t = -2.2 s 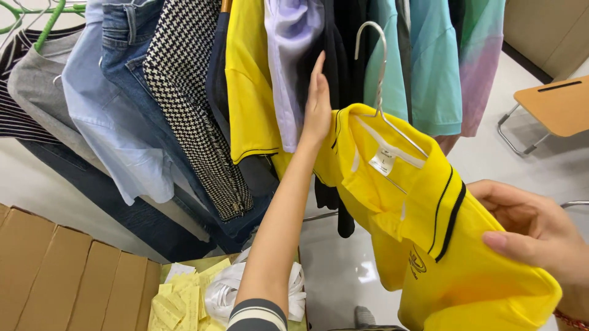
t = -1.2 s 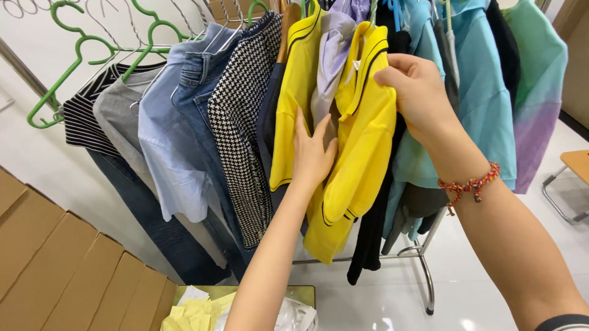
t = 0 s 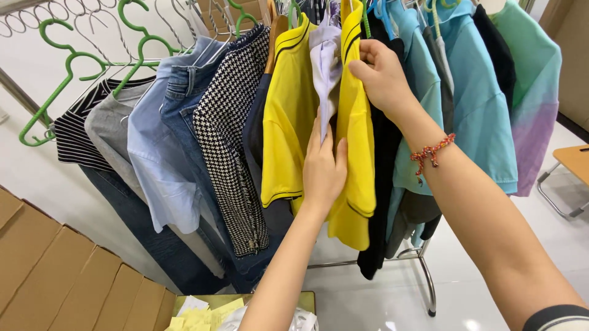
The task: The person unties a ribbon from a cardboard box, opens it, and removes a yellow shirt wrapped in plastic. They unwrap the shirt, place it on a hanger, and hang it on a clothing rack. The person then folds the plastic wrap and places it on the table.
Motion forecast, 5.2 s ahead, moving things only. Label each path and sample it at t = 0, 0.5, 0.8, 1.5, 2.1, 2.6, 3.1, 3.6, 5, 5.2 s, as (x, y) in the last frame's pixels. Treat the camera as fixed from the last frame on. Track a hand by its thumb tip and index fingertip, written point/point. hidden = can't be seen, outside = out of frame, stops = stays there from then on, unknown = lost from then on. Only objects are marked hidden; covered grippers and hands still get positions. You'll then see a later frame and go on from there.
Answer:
yellow polo shirt on a wire hanger: (356, 133) (344, 124) (346, 119) (348, 137) (335, 153) hidden hidden hidden hidden hidden
left hand: (343, 141)/(328, 116) (350, 150)/(328, 130) (349, 152)/(331, 130) (361, 214)/(345, 178) outside outside outside unknown
right hand: (350, 63)/(346, 50) (338, 75)/(336, 61) (338, 62)/(331, 50) (360, 189)/(356, 177) (328, 326)/(319, 325) outside outside outside outside outside

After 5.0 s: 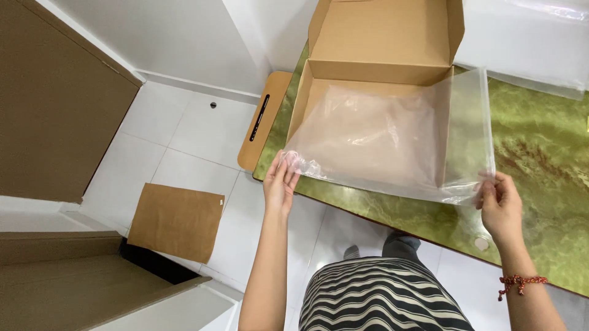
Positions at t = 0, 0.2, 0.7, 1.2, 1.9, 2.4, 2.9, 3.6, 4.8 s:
clear plastic zip bag: (391, 143) (383, 154) (385, 164) (386, 172) (390, 174) (363, 156) (374, 162) (374, 176) (373, 173)
left hand: (286, 162)/(280, 152) (265, 170)/(275, 159) (303, 171)/(298, 161) (281, 174)/(279, 161) (285, 147)/(286, 145) (244, 110)/(249, 119) (279, 142)/(283, 146) (280, 189)/(283, 193) (276, 189)/(286, 189)
right hand: (488, 184)/(482, 173) (483, 177)/(480, 178) (474, 159)/(468, 151) (476, 152)/(478, 146) (473, 122)/(466, 130) (473, 121)/(465, 129) (474, 125)/(468, 134) (484, 181)/(461, 198) (469, 208)/(463, 212)

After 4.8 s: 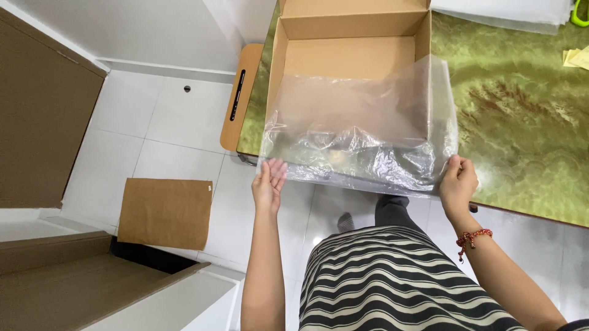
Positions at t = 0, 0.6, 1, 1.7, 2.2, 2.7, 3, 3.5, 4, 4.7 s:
clear plastic zip bag: (361, 133) (344, 127) (346, 117) (336, 114) (327, 114) (326, 113) (324, 112) (323, 115) (302, 120) (367, 112)
left hand: (263, 160)/(274, 159) (411, 190)/(411, 195) (412, 163)/(408, 183) (405, 165)/(404, 181) (390, 158)/(387, 176) (393, 164)/(392, 176) (386, 164)/(389, 174) (378, 141)/(375, 171) (381, 113)/(369, 130) (378, 56)/(369, 84)
right hand: (456, 156)/(451, 161) (434, 149)/(427, 158) (412, 172)/(409, 190) (408, 162)/(406, 178) (397, 159)/(391, 177) (398, 160)/(392, 175) (388, 158)/(387, 170) (391, 148)/(391, 140) (385, 116)/(376, 120) (383, 67)/(372, 79)

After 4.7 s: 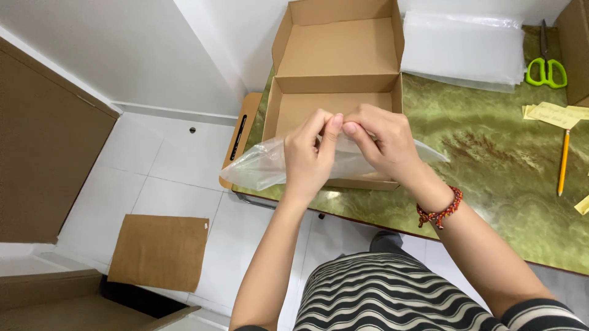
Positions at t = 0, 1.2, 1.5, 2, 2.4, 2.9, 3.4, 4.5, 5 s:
clear plastic zip bag: (336, 158) (318, 159) (310, 169) (305, 166) (286, 154) (307, 178) (303, 169) (351, 176) (348, 182)
left hand: (339, 116)/(335, 136) (263, 178)/(253, 176) (279, 210)/(257, 198) (260, 195)/(258, 198) (194, 170)/(198, 172) (148, 212)/(176, 204) (190, 191)/(230, 185) (291, 172)/(288, 162) (293, 179)/(288, 170)
right hand: (348, 122)/(341, 131) (391, 99)/(379, 115) (372, 158)/(376, 161) (372, 181)/(375, 173) (355, 128)/(354, 126) (346, 97)/(347, 103) (364, 98)/(361, 104) (420, 135)/(420, 120) (414, 193)/(412, 197)

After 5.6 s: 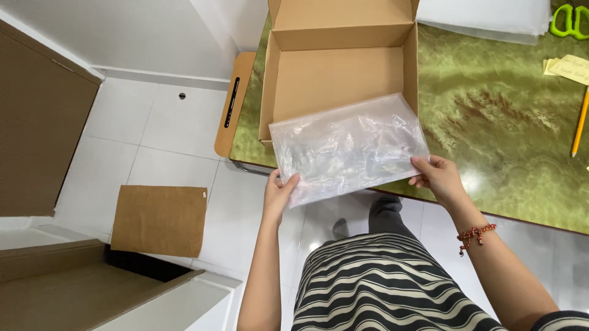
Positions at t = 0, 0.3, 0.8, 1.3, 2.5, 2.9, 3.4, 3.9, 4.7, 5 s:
clear plastic zip bag: (350, 150) (353, 146) (502, 66) outside outside outside outside outside outside outside
left hand: (298, 174)/(285, 170) (298, 157)/(286, 148) (422, 87)/(403, 65) outside (436, 6)/(410, 18) (438, 14)/(427, 33) (433, 21)/(437, 32) (435, 21)/(439, 28) (401, 34)/(405, 45) (331, 112)/(316, 90)
right hand: (412, 158)/(412, 162) (425, 145)/(425, 145) (586, 106)/(583, 101) outside (530, 30)/(541, 30) (548, 15)/(558, 23) (557, 15)/(541, 26) (543, 12)/(522, 26) (456, 5)/(450, 14) outside

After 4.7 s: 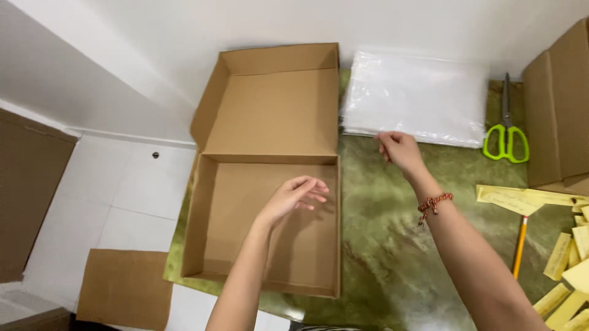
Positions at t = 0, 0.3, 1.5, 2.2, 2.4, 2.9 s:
brown cardboard box with hinged lid: (269, 175) (271, 172) (245, 166) (226, 183) (194, 210) (204, 220)
left hand: (314, 179)/(324, 183) (259, 238)/(247, 210) (220, 191)/(211, 182) (57, 155)/(21, 116) (29, 177)/(14, 140) (30, 214)/(85, 195)
right hand: (380, 133)/(377, 137) (328, 92)/(347, 95) (315, 124)/(329, 99) (313, 157)/(323, 140) (299, 176)/(334, 139) (275, 233)/(275, 224)

